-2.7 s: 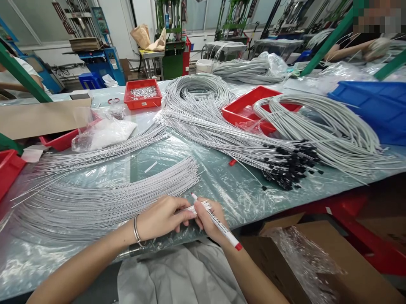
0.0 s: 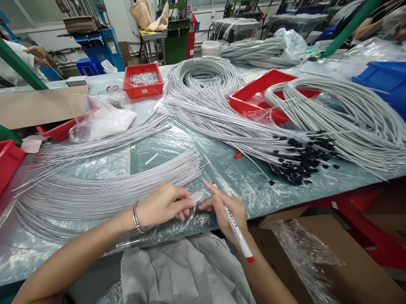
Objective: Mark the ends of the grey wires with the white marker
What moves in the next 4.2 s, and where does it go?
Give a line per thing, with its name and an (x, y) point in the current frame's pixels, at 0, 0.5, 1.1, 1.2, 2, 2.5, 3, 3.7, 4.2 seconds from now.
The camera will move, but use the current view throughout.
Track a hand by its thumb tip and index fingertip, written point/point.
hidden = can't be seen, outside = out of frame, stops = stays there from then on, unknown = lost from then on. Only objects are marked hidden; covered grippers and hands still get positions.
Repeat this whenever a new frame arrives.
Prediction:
white marker with red end: (233, 224) (224, 231) (241, 224) (239, 226) (239, 226) (242, 228) (238, 223) (228, 215) (220, 208)
small bunch of grey wires: (82, 236) (87, 235) (98, 232) (99, 233) (100, 233) (98, 233) (96, 234) (135, 229) (167, 219)
left hand: (198, 204)/(188, 215) (199, 202)/(189, 212) (201, 209)/(190, 215) (200, 210)/(190, 216) (200, 211)/(190, 217) (201, 211)/(190, 216) (200, 210)/(190, 217) (230, 226)/(223, 239) (174, 230)/(174, 208)
right hand: (209, 197)/(199, 185) (208, 204)/(204, 184) (214, 205)/(215, 210) (212, 205)/(213, 209) (213, 205)/(215, 215) (215, 206)/(215, 216) (213, 204)/(215, 213) unknown

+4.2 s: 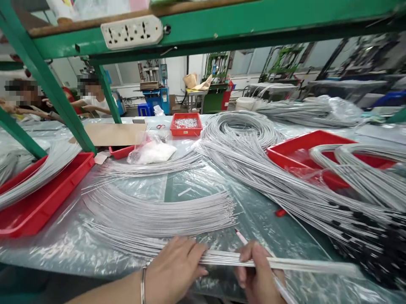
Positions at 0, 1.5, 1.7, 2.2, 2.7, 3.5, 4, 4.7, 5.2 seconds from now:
white marker with red end: (266, 269) (293, 289) (292, 289) (297, 280) (278, 255) (308, 289) (285, 303) (282, 303) outside
small bunch of grey wires: hidden hidden hidden (158, 194) (158, 226) (154, 239) stops
left hand: (211, 272)/(211, 247) (181, 202)/(178, 202) (181, 202)/(177, 203) (182, 186)/(180, 194) (193, 234)/(182, 245) (233, 262)/(227, 274) (239, 268)/(229, 277) (239, 274)/(224, 285) (243, 261)/(228, 275)
right hand: (253, 243)/(242, 262) (262, 250)/(252, 245) (261, 250)/(251, 245) (262, 243)/(254, 242) (253, 224)/(240, 228) (266, 255)/(254, 229) (242, 262)/(248, 288) (243, 261)/(243, 265) (238, 270)/(252, 242)

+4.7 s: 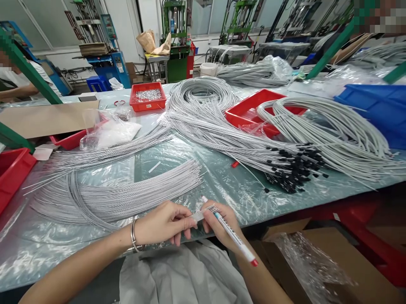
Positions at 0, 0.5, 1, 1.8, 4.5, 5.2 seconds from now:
white marker with red end: (230, 231) (216, 241) (232, 235) (227, 237) hidden (238, 210)
small bunch of grey wires: (113, 229) (112, 226) (113, 227) (114, 219) (173, 224) (96, 138)
left hand: (199, 224)/(190, 236) (201, 213)/(192, 228) (206, 222)/(196, 236) (205, 207)/(197, 218) (186, 227)/(180, 221) (117, 137)/(116, 138)
right hand: (203, 213)/(203, 216) (200, 220)/(206, 196) (203, 216)/(209, 227) (213, 212)/(210, 190) unknown

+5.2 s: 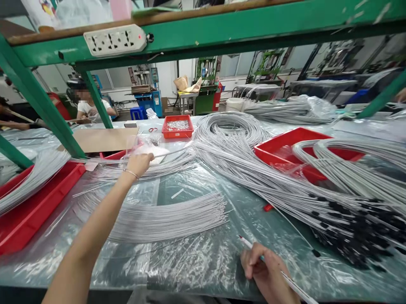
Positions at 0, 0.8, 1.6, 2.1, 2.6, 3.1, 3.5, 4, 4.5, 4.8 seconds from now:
white marker with red end: (278, 269) (284, 281) (267, 265) (314, 284) (265, 279) (259, 287) (258, 285) (266, 288) (261, 285) (265, 296)
small bunch of grey wires: hidden hidden (144, 232) (140, 242) (138, 243) (134, 244) (135, 247) (135, 240) (135, 239) (138, 243)
left hand: (152, 159)/(151, 160) (179, 205)/(175, 206) (190, 246)/(185, 255) (216, 255)/(212, 268) (216, 253)/(213, 261) (223, 264)/(212, 268) (226, 269)/(217, 281) (223, 254)/(213, 266) (232, 257)/(222, 269) (237, 272)/(222, 278)
right hand: (265, 250)/(252, 267) (260, 251)/(251, 267) (242, 237)/(228, 233) (280, 243)/(272, 219) (234, 250)/(234, 253) (225, 257)/(234, 282) (224, 254)/(234, 281) (234, 258)/(233, 232) (232, 257)/(233, 248) (231, 254)/(242, 279)

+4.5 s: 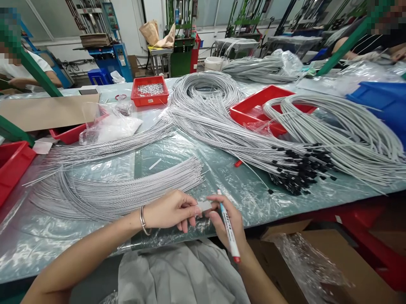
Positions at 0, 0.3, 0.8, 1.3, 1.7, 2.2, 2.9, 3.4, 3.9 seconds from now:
white marker with red end: (228, 226) (231, 233) (226, 241) (248, 235) (245, 235) (245, 237) (259, 236) (202, 205) (241, 215)
small bunch of grey wires: (105, 220) (109, 223) (112, 217) (116, 212) (118, 209) (120, 209) (117, 210) (157, 222) (159, 199)
left hand: (205, 212)/(197, 223) (209, 222)/(197, 229) (210, 208)/(202, 220) (209, 217)/(197, 226) (208, 218)/(197, 227) (209, 217)/(197, 226) (207, 216)/(197, 225) (252, 227)/(242, 241) (161, 203)/(160, 211)
right hand: (206, 211)/(207, 203) (205, 209)/(214, 225) (213, 214)/(212, 193) (221, 213)/(219, 217) (219, 213)/(221, 224) (220, 213)/(221, 224) (242, 212)/(231, 208) (218, 212)/(212, 227) (222, 193)/(213, 195)

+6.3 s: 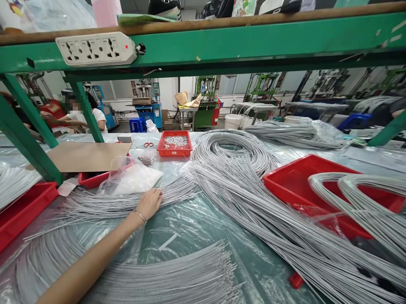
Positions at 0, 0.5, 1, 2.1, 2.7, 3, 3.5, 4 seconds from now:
left hand: (162, 196)/(161, 197) (165, 259)/(159, 254) (161, 269)/(152, 269) outside outside outside outside outside

